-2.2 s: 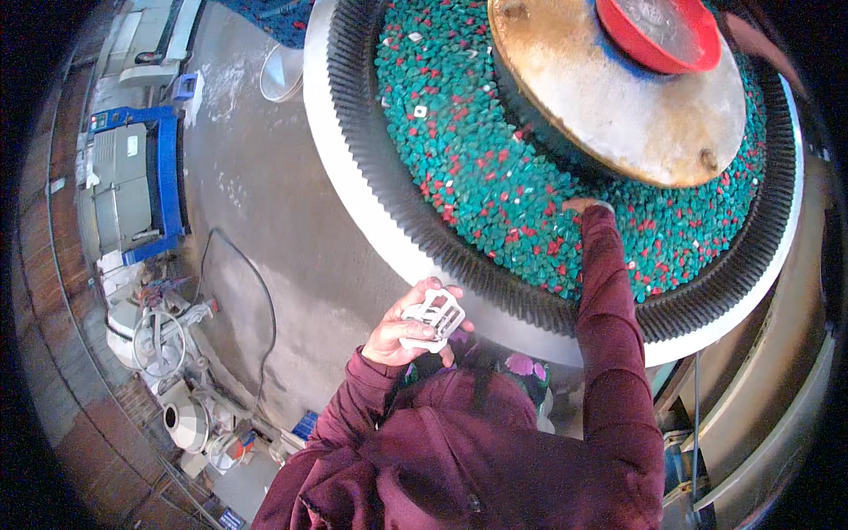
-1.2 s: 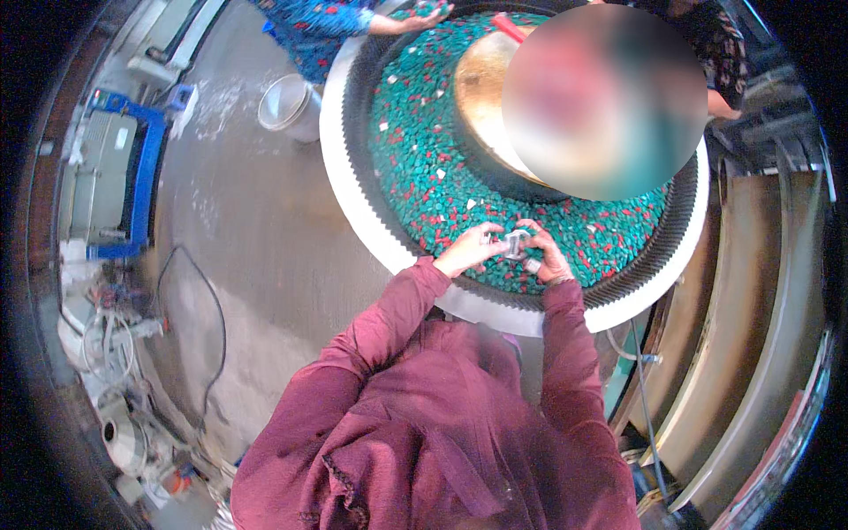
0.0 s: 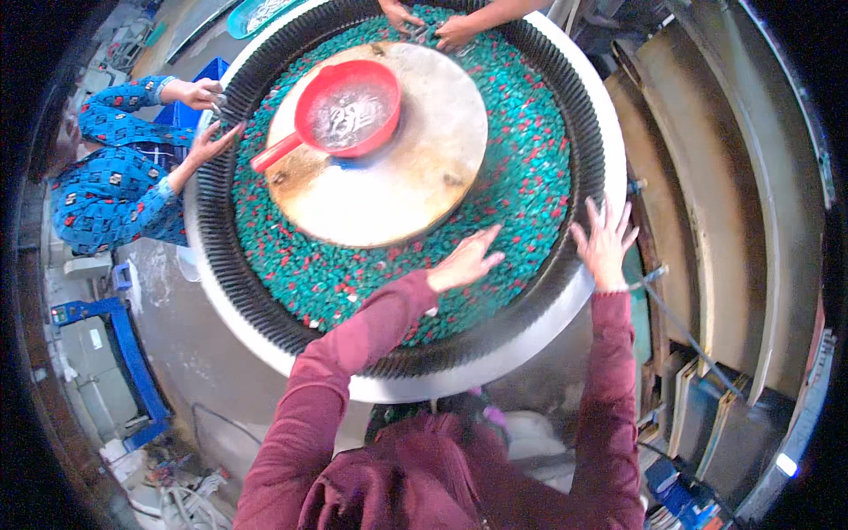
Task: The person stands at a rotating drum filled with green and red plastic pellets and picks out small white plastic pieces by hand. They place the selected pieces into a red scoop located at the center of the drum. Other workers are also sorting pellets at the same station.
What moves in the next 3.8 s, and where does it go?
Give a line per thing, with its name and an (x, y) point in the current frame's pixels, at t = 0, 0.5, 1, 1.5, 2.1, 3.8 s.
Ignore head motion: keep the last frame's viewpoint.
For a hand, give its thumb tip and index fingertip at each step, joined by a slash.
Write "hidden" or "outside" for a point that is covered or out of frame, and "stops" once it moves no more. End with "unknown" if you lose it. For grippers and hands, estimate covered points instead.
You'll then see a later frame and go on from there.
white buckle: hidden hidden (503, 256) (457, 307) (395, 321) hidden
left hand: (497, 250)/(494, 220) (502, 184)/(493, 174) (498, 283)/(511, 255) (433, 332)/(461, 312) (396, 335)/(403, 331) (396, 273)/(394, 264)
right hand: (569, 230)/(584, 200) (613, 278)/(628, 251) (572, 272)/(574, 228) (520, 316)/(516, 288) (484, 328)/(481, 307) (447, 263)/(445, 252)

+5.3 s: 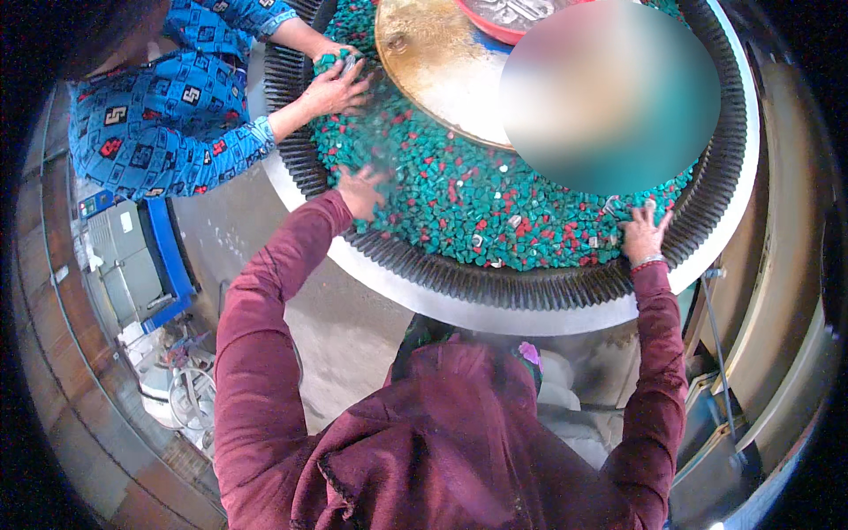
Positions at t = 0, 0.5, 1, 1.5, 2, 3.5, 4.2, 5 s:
white buckle: hidden (591, 175) (558, 245) (538, 225) hidden hidden hidden hidden
white buckle: hidden hidden hidden hidden hidden (456, 216) (496, 203) (511, 57)
left hand: (368, 217)/(375, 207) (550, 185)/(555, 171) (553, 249)/(565, 236) (533, 230)/(530, 223) (569, 88)/(559, 58) (405, 253)/(410, 239) (496, 215)/(493, 207) (501, 55)/(495, 24)
right hand: (632, 236)/(625, 231) (598, 184)/(602, 158) (549, 261)/(549, 247) (600, 241)/(604, 215) (601, 249)/(607, 229) (583, 274)/(592, 260) (540, 192)/(547, 177) (583, 241)/(575, 217)

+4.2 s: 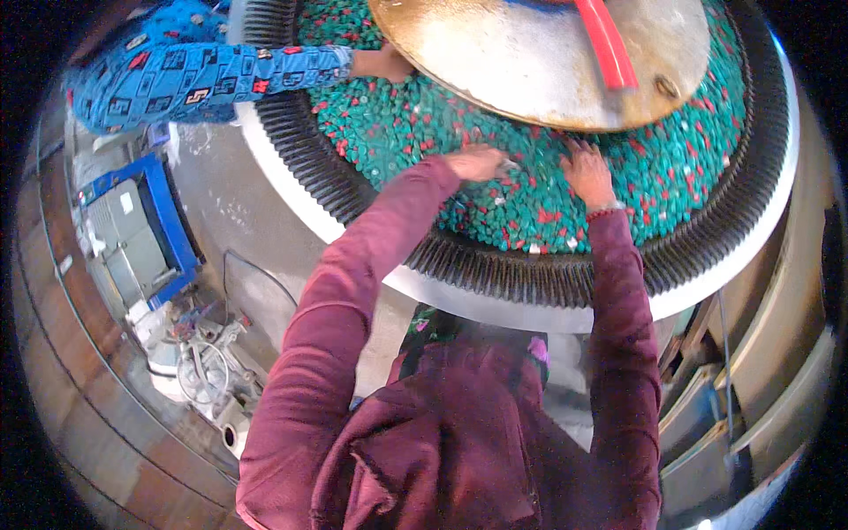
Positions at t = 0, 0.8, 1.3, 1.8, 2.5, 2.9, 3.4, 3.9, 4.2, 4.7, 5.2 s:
white buckle: (507, 164) outside hidden hidden hidden hidden hidden hidden hidden hidden hidden
white buckle: hidden hidden hidden hidden hidden hidden hidden (594, 206) (652, 223) hidden hidden
left hand: (507, 178)/(505, 169) outside (499, 138)/(487, 119) (512, 133)/(507, 118) (388, 179)/(392, 165) (498, 125)/(499, 113) (514, 134)/(511, 129) (474, 207)/(472, 197) (409, 191)/(418, 182) (416, 156)/(444, 140) (590, 244)/(589, 200)
right hand: (557, 156)/(565, 139) (602, 213)/(595, 186) (554, 166)/(562, 145) (517, 148)/(525, 139) (629, 231)/(633, 224) (580, 156)/(580, 148) (543, 142)/(546, 130) (542, 221)/(559, 213) (595, 242)/(607, 232) (666, 214)/(671, 179) (633, 183)/(644, 177)

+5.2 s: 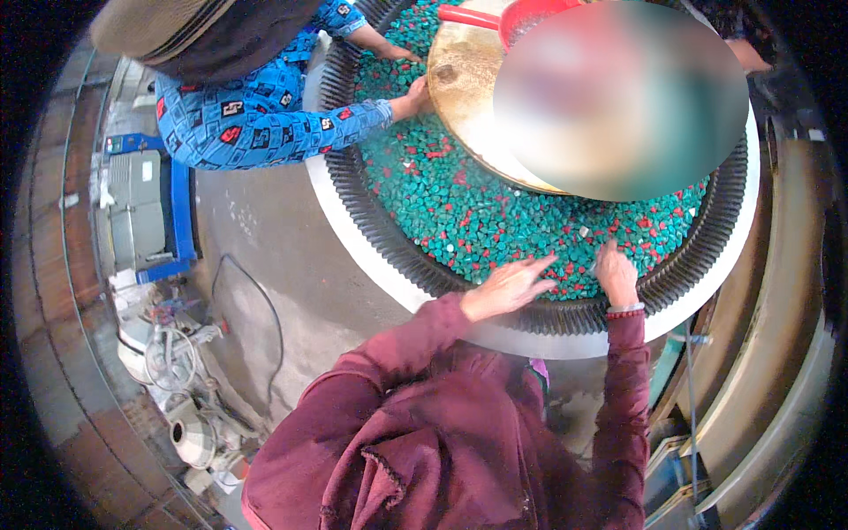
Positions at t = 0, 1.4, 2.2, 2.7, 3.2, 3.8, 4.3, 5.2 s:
left hand: (552, 287)/(555, 257) (511, 190)/(510, 181) (470, 268)/(464, 259) (409, 193)/(415, 188) (436, 300)/(449, 289) (401, 316)/(413, 304) (481, 276)/(496, 266) (559, 263)/(565, 256)
right hand: (599, 252)/(609, 248) (520, 202)/(526, 206) (554, 290)/(564, 284) (568, 246)/(572, 230) (514, 220)/(519, 215) (512, 223)/(518, 222) (532, 242)/(539, 239) (568, 256)/(555, 246)

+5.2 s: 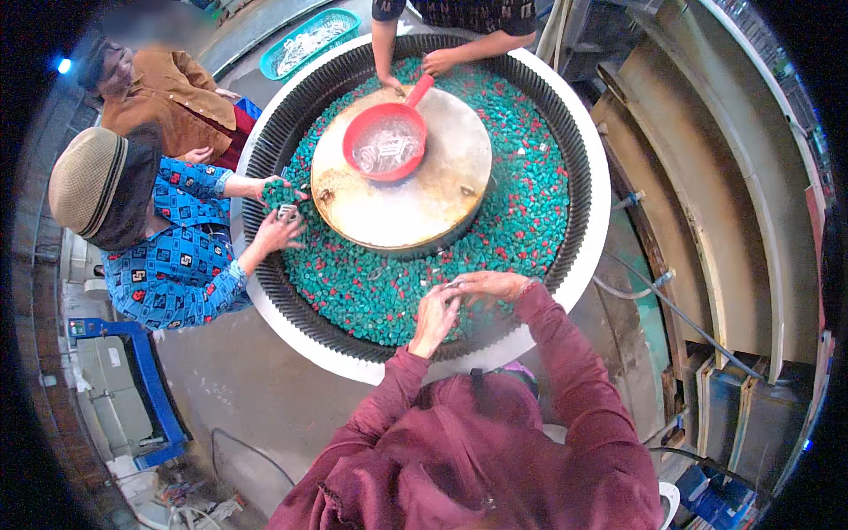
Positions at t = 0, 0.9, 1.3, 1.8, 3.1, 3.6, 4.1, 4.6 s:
white buckle: (450, 286) (440, 305) (439, 289) hidden hidden hidden hidden hidden
left hand: (457, 298)/(460, 290) (444, 310)/(445, 301) (445, 291)/(442, 284) (365, 149)/(345, 140) (446, 316)/(452, 312) (369, 362)/(372, 358) (467, 280)/(473, 260) (504, 290)/(513, 265)
right hand: (461, 288)/(453, 288) (486, 277)/(495, 264) (483, 324)/(482, 311) (477, 283)/(469, 253) (477, 316)/(486, 311) (544, 301)/(545, 294) (514, 236)/(507, 214) (523, 284)/(512, 269)

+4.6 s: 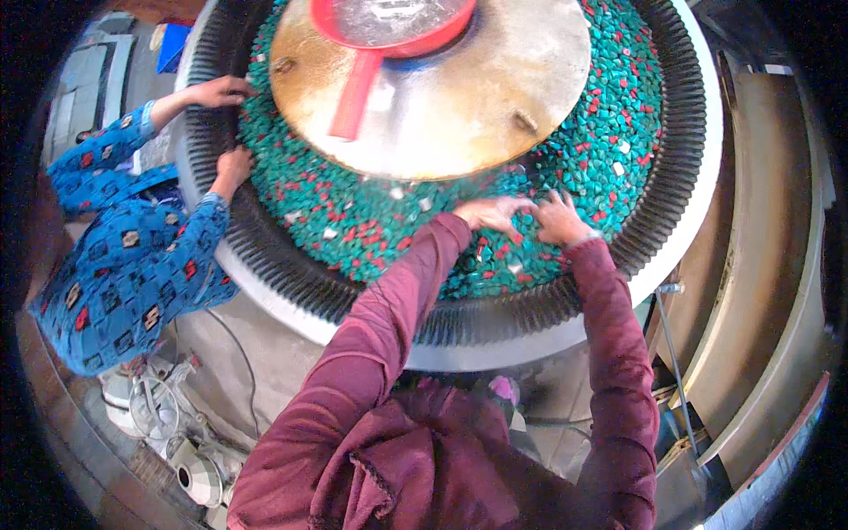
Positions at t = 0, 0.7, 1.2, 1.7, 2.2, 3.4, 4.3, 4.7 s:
left hand: (515, 236)/(538, 208) (405, 209)/(404, 201) (436, 199)/(427, 198) (469, 181)/(464, 168) (371, 251)/(370, 242) (461, 153)/(458, 145) (349, 258)/(350, 251) (290, 208)/(290, 203)
right hand: (539, 234)/(533, 210) (524, 248)/(533, 219) (492, 175)/(488, 155) (460, 179)/(465, 159) (446, 251)/(463, 239) (458, 160)/(457, 145) (508, 254)/(521, 244) (597, 190)/(593, 191)

